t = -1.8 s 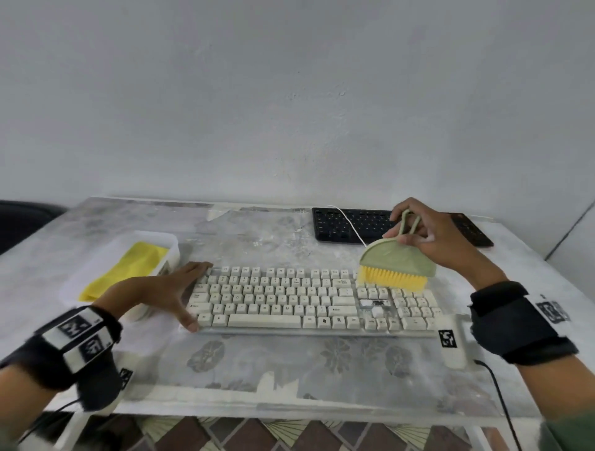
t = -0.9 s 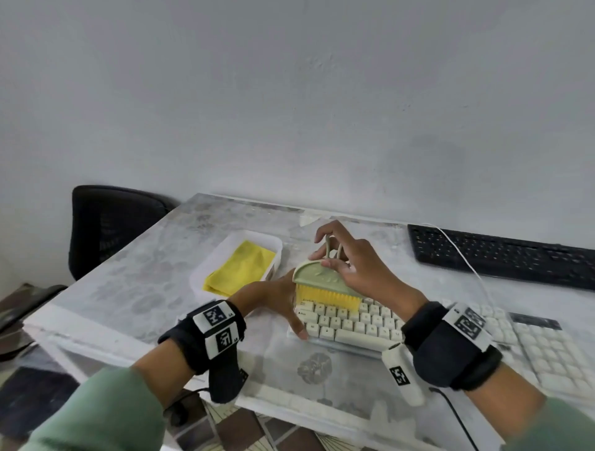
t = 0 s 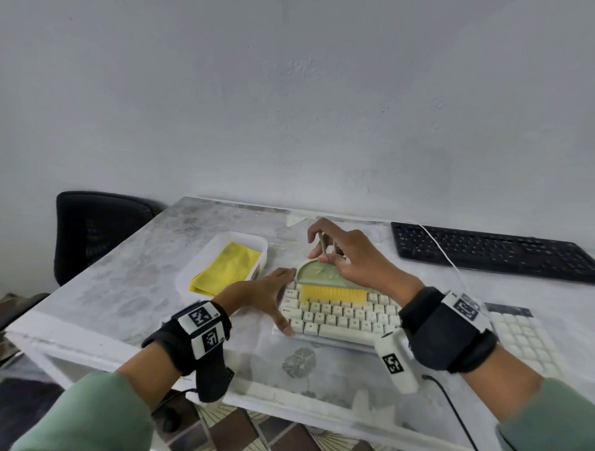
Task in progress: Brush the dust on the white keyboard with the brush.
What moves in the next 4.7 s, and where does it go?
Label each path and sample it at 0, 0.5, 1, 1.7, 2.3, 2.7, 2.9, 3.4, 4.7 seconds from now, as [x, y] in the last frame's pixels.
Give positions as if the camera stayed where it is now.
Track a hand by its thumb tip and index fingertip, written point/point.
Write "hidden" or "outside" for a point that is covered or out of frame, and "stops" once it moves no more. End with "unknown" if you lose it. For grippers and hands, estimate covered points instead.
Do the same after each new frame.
green hand brush with yellow bristles: [330, 278] [345, 282] [373, 288] [403, 289] [459, 305] [482, 310] [502, 308] [516, 305] [542, 312]
left hand: [290, 332]/[295, 268] [289, 332]/[295, 268] [299, 340]/[297, 270] [300, 338]/[295, 270] [303, 340]/[298, 269] [307, 340]/[299, 268] [308, 340]/[299, 268] [304, 340]/[297, 269] [301, 340]/[297, 271]
right hand: [319, 258]/[311, 243] [341, 263]/[337, 249] [367, 270]/[363, 251] [389, 269]/[386, 251] [455, 283]/[462, 268] [478, 286]/[485, 273] [487, 282]/[496, 268] [504, 280]/[510, 264] [525, 285]/[528, 270]

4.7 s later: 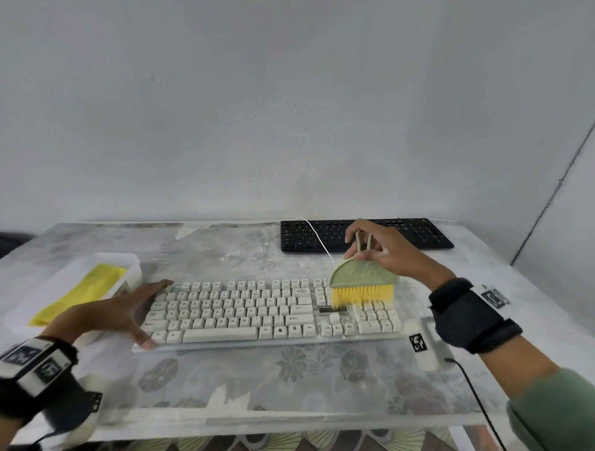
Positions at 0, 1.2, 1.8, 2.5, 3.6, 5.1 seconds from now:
green hand brush with yellow bristles: [363, 276] [150, 292] [190, 297] [236, 293] [325, 282] [388, 289]
left hand: [154, 350]/[172, 281] [154, 353]/[167, 293] [156, 347]/[168, 279] [146, 353]/[171, 281] [153, 352]/[174, 281] [148, 353]/[172, 287]
right hand: [353, 256]/[346, 243] [141, 273]/[117, 246] [181, 276]/[162, 263] [228, 272]/[212, 260] [313, 261]/[304, 244] [373, 267]/[366, 254]

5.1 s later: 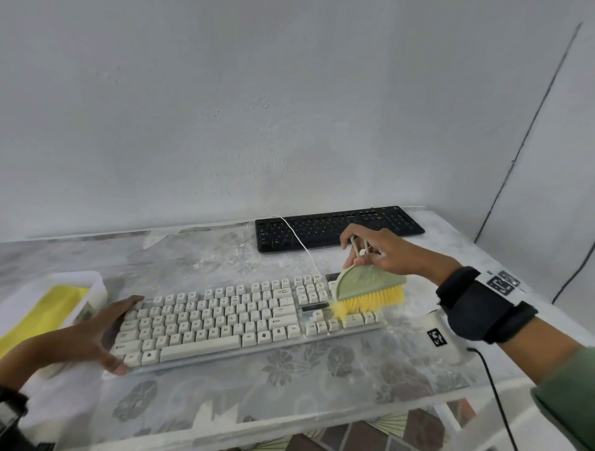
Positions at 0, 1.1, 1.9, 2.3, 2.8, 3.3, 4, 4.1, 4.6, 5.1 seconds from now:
green hand brush with yellow bristles: [368, 283] [327, 277] [113, 322] [172, 318] [200, 308] [237, 302] [274, 305] [297, 303] [335, 296] [354, 292]
right hand: [351, 262]/[344, 250] [314, 250]/[305, 231] [101, 305]/[72, 281] [146, 305]/[110, 296] [172, 292]/[147, 279] [212, 282]/[189, 273] [264, 284]/[253, 273] [288, 283]/[276, 273] [326, 272]/[320, 261] [340, 269]/[335, 255]

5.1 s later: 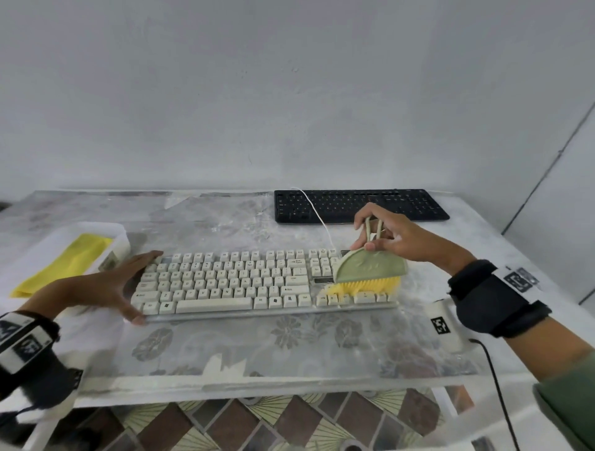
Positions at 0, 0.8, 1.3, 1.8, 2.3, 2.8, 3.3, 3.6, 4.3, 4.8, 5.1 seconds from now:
green hand brush with yellow bristles: [370, 268] [256, 267] [125, 293] [132, 298] [165, 292] [169, 292] [156, 293] [205, 294] [230, 292] [267, 293] [310, 291]
left hand: [147, 328]/[163, 252] [134, 333]/[157, 250] [129, 318]/[151, 270] [127, 328]/[157, 262] [141, 327]/[157, 251] [143, 332]/[158, 252] [147, 329]/[158, 262] [139, 333]/[158, 255] [137, 332]/[158, 254] [137, 333]/[156, 254] [165, 316]/[171, 244]
right hand: [358, 244]/[356, 229] [244, 242]/[231, 219] [111, 275]/[100, 257] [118, 276]/[114, 262] [155, 276]/[143, 260] [154, 274]/[144, 256] [140, 278]/[133, 261] [184, 278]/[169, 267] [215, 277]/[213, 265] [254, 277]/[254, 266] [289, 272]/[285, 263]

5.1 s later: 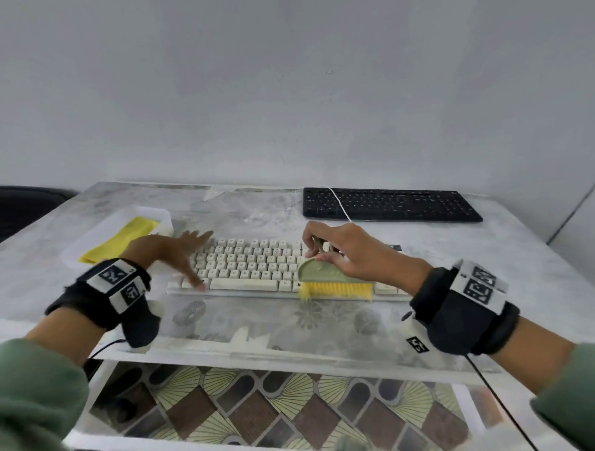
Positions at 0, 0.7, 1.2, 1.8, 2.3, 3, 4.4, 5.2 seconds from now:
green hand brush with yellow bristles: [331, 274] [345, 276] [363, 275] [383, 277] [410, 278] [462, 281] [445, 281] [477, 281]
left hand: [200, 292]/[209, 229] [287, 303]/[289, 239] [293, 301]/[292, 239] [293, 302]/[293, 238] [286, 301]/[292, 236] [280, 298]/[291, 236] [317, 298]/[322, 236] [320, 315]/[327, 232]
right hand: [313, 256]/[309, 246] [328, 257]/[327, 248] [347, 256]/[341, 248] [373, 256]/[373, 247] [400, 259]/[395, 251] [451, 260]/[439, 256] [463, 257]/[469, 244] [501, 294]/[519, 266]

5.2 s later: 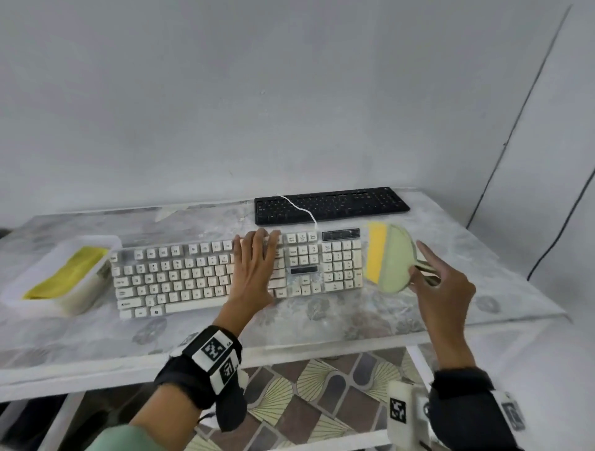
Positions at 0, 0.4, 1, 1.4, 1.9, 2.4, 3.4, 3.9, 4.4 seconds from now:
green hand brush with yellow bristles: [394, 259] [395, 232] [382, 241] [384, 230] [379, 244] [378, 260] [362, 246] [363, 249] [363, 259]
left hand: [277, 312]/[274, 236] [277, 295]/[269, 225] stops
right hand: [411, 266]/[421, 242] [413, 241]/[420, 216] [401, 245]/[401, 220] [403, 238]/[403, 212] [399, 245]/[399, 217] [392, 262]/[391, 235] [377, 243]/[373, 216] [378, 247]/[377, 221] [377, 256]/[372, 228]

